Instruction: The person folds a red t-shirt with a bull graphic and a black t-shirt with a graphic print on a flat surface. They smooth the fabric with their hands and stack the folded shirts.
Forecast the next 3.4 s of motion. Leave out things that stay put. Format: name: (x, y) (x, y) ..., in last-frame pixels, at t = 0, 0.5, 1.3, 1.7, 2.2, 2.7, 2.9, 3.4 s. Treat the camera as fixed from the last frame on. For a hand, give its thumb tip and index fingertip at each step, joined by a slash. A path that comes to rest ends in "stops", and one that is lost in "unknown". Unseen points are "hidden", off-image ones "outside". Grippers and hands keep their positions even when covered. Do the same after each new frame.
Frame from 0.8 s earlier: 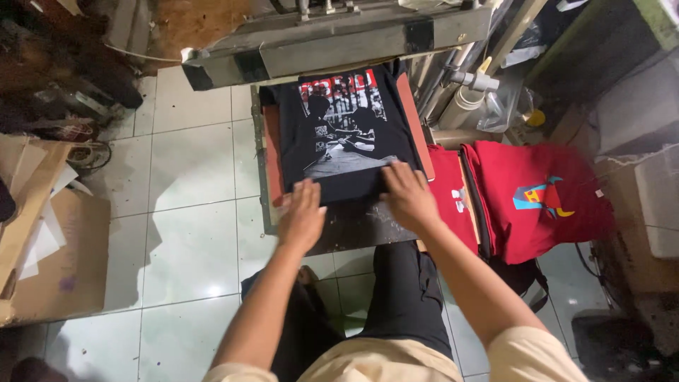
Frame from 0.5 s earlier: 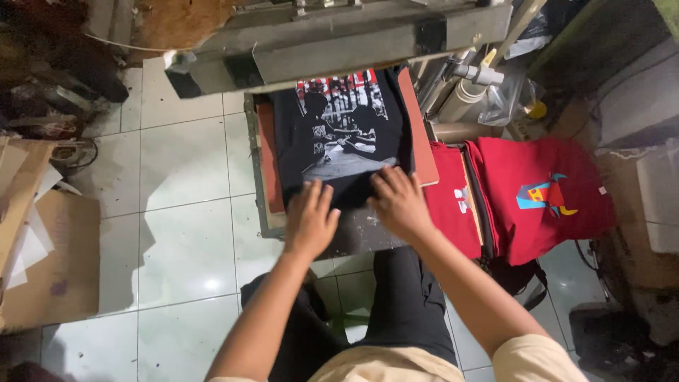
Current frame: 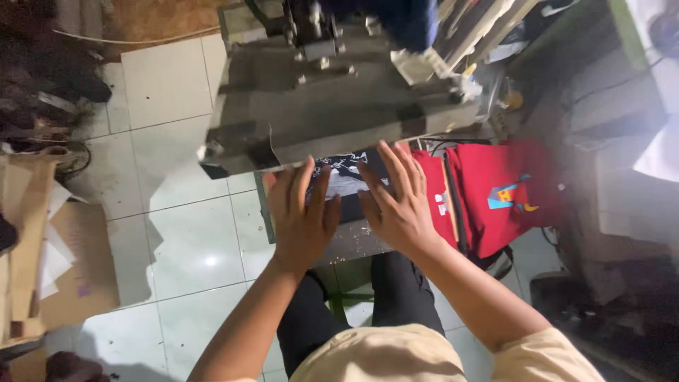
heat press top with blue cloth-wrapped handle: (345, 85) (345, 85) outside (347, 110) (350, 180) stops
left hand: (340, 198)/(330, 168) (330, 4)/outside unknown
right hand: (361, 191)/(357, 165) (347, 25)/outside unknown

